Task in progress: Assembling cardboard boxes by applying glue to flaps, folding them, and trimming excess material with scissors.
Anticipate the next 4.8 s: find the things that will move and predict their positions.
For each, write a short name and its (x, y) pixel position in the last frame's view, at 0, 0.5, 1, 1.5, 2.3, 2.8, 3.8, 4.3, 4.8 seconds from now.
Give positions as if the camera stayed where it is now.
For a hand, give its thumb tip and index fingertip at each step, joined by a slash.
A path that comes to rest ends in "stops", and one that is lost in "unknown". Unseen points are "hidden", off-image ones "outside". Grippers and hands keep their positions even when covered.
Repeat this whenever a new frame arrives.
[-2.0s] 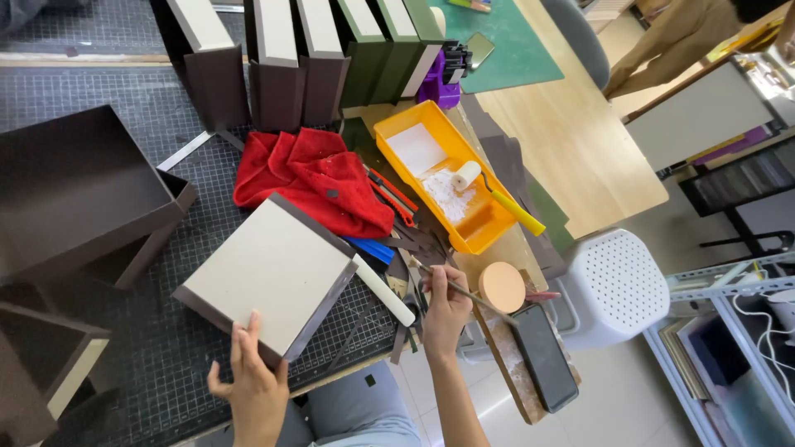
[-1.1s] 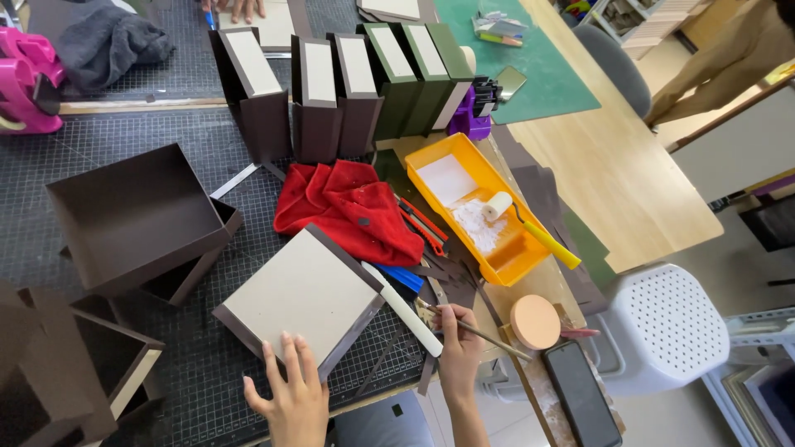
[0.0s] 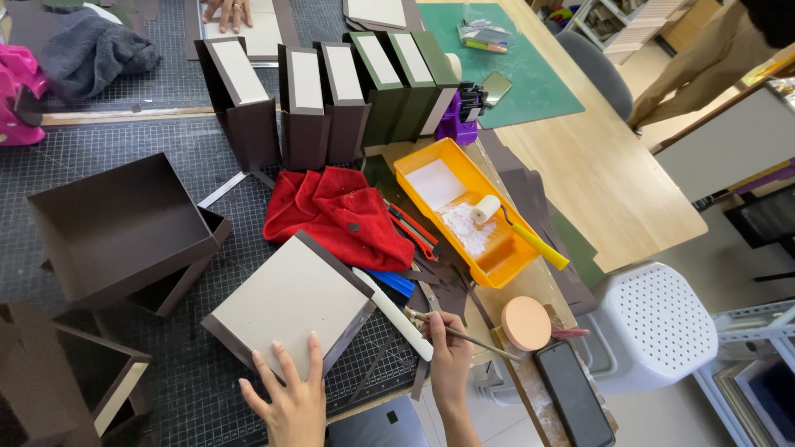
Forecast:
wooden-handled glue brush: (462, 335) (434, 333) (410, 327) (422, 308) (432, 297) (436, 304) (354, 404) (349, 418) (372, 409)
left hand: (308, 365)/(311, 334) (340, 342)/(333, 312) (337, 336)/(333, 310) (339, 330)/(334, 312) (371, 323)/(333, 312) (297, 342)/(296, 302) (298, 385)/(289, 353) (299, 386)/(272, 358) (301, 386)/(272, 358)
right hand: (434, 316)/(424, 319) (404, 318)/(399, 319) (376, 322)/(377, 330) (391, 304)/(388, 313) (411, 289)/(403, 300) (403, 294)/(396, 302) (315, 400)/(317, 402) (307, 410)/(311, 419) (324, 397)/(323, 404)

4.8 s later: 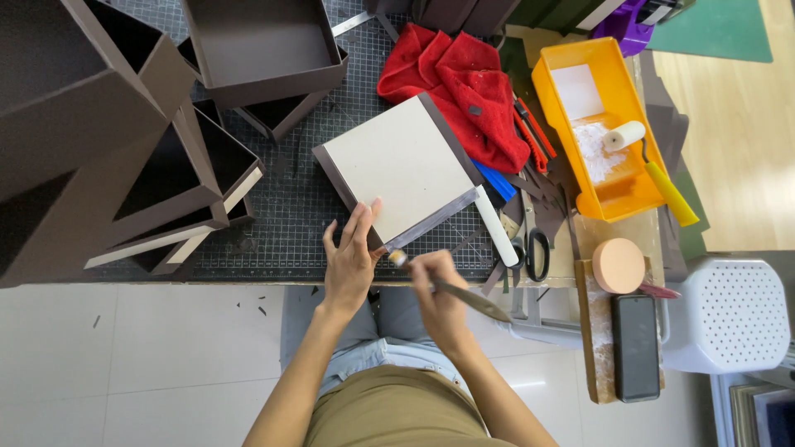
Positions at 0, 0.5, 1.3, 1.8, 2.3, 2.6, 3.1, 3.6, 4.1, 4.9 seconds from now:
beige cardboard box with brown flaps: (396, 174) (398, 174) (374, 183) (380, 185) (371, 189) (373, 189) (375, 196) stops
wooden-handled glue brush: (450, 288) (461, 268) (613, 192) stops
blue plastic squeegee: (497, 181) (497, 181) (495, 172) (543, 192) (577, 191) (463, 176) (438, 141) (425, 234) (430, 211) (431, 138)
left hand: (388, 246)/(373, 210) (384, 248)/(375, 213) (374, 247)/(397, 263) (418, 144)/(421, 127) (416, 149)/(414, 127) (417, 149)/(419, 126) (415, 149)/(415, 128) (409, 148)/(411, 127) (411, 149)/(410, 128) (425, 176)/(396, 127)
right hand: (416, 260)/(413, 266) (428, 251)/(430, 257) (486, 190)/(502, 165) (547, 221)/(547, 178) (571, 200)/(594, 168) (466, 181)/(482, 165) (437, 141)/(450, 112) (429, 240)/(419, 211) (432, 218)/(434, 190) (432, 148)/(435, 117)

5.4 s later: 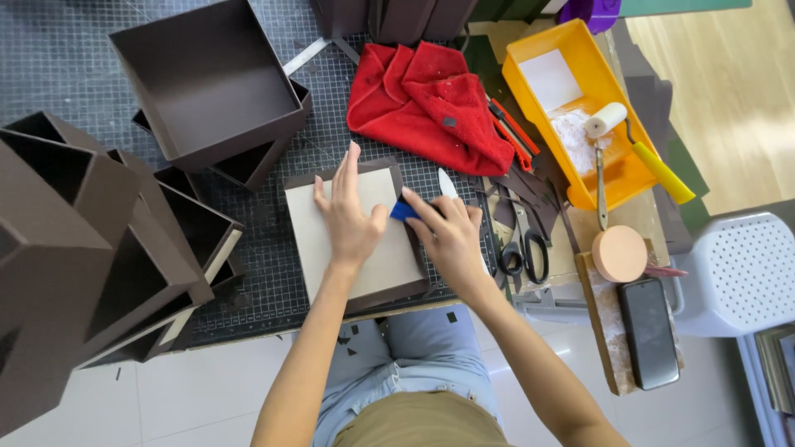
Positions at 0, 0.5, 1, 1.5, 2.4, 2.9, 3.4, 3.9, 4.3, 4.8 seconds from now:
blue plastic squeegee: (406, 209) (416, 193) (404, 269) (416, 233) (420, 257) (422, 271) (447, 279) (433, 281) (434, 268) (451, 243)
left hand: (377, 213)/(355, 147) (375, 198)/(360, 149) (387, 194)/(370, 153) (390, 136)/(378, 124) (369, 137)/(373, 114) (369, 135)/(381, 125) (378, 134)/(387, 127) (398, 140)/(391, 135) (382, 137)/(379, 130) (395, 156)/(389, 132)
right hand: (410, 220)/(406, 192) (420, 201)/(419, 175) (409, 278)/(400, 255) (427, 236)/(415, 222) (383, 166)/(378, 163) (442, 278)/(420, 271) (449, 299)/(428, 285) (429, 301)/(411, 288) (440, 275)/(428, 267) (446, 244)/(466, 221)

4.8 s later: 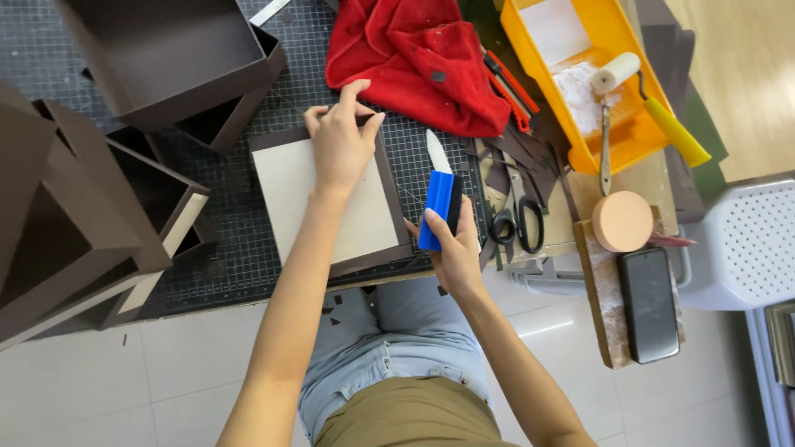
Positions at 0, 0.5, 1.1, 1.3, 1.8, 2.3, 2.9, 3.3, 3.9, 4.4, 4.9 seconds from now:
blue plastic squeegee: (440, 211) (433, 205) (427, 203) (422, 199) (421, 196) (401, 107) (409, 82) (402, 160) (384, 220) (409, 216) (378, 154)
left hand: (379, 116)/(370, 87) (380, 113)/(369, 87) (379, 112)/(367, 86) (379, 112)/(367, 85) (379, 113)/(365, 83) (377, 109)/(363, 83) (372, 106)/(353, 79) (388, 123)/(357, 78) (385, 122)/(361, 80) (386, 120)/(360, 77) (359, 94)/(363, 75)
right hand: (432, 212)/(457, 188) (418, 210)/(434, 188) (411, 207)/(428, 184) (410, 203)/(424, 179) (408, 199)/(420, 178) (386, 110)/(408, 84) (397, 87)/(415, 74) (399, 170)/(398, 131) (379, 231)/(375, 197) (400, 225)/(403, 186) (378, 155)/(371, 143)

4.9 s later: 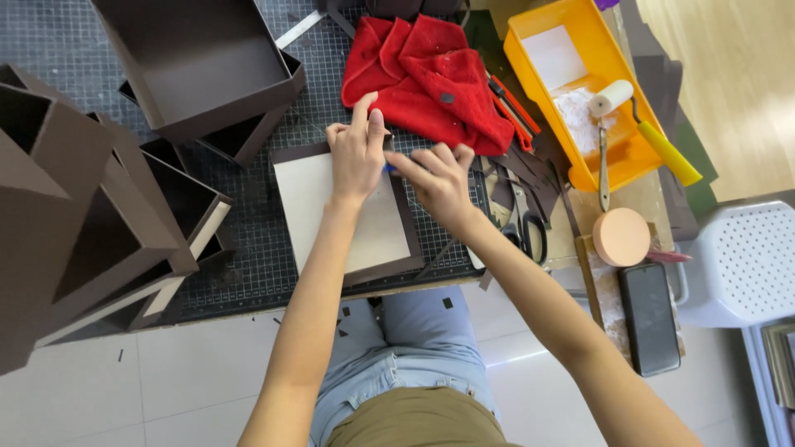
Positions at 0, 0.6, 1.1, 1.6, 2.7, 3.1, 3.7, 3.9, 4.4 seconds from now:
beige cardboard box with brown flaps: (345, 212) (345, 211) (350, 213) (369, 239) (373, 238) (369, 239) (362, 247) (360, 245) (363, 239)
blue plastic squeegee: (393, 168) (405, 212) (480, 202) stops
black-handled scissors: (522, 212) (522, 212) (522, 212) (532, 236) (472, 297) (487, 276) (363, 260) (358, 258) (334, 237)
left hand: (378, 112)/(381, 96) (382, 113)/(376, 94) (425, 238)/(412, 196) (421, 294)/(426, 289) (422, 286)/(412, 290) (422, 284)/(414, 283) (413, 293)/(413, 288) (411, 295)/(413, 285) (414, 278)/(415, 274)
right hand: (394, 169)/(388, 157) (409, 217)/(397, 191) (517, 209)/(523, 186) (518, 262)/(535, 222) (476, 317)/(479, 296) (471, 309)/(492, 260) (401, 238)/(358, 254) (391, 233)/(353, 251) (380, 243)/(334, 223)

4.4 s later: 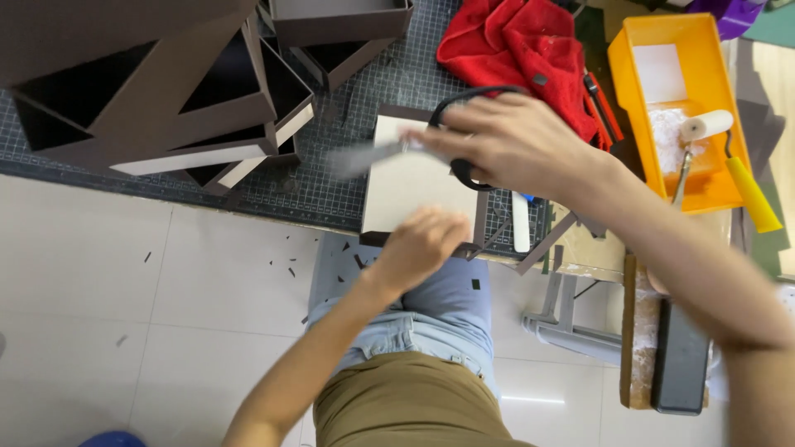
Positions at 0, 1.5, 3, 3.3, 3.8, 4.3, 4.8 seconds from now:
beige cardboard box with brown flaps: (426, 180) (454, 202) (451, 191) (450, 191) (444, 191) (447, 188) (456, 177)
black-handled scissors: (422, 143) (532, 307) (541, 248) (469, 210) (449, 202) (448, 192) (571, 175)
left hand: (463, 231)/(466, 227) (440, 258)/(448, 263) (480, 248)/(483, 244) (480, 242)/(487, 242) (476, 240)/(485, 242) (476, 244)/(487, 241) (471, 234)/(470, 242)
right hand: (453, 173)/(420, 138) (491, 334)/(531, 297) (512, 285)/(531, 241) (511, 220)/(460, 205) (496, 206)/(446, 202) (473, 191)/(449, 188) (547, 220)/(565, 180)

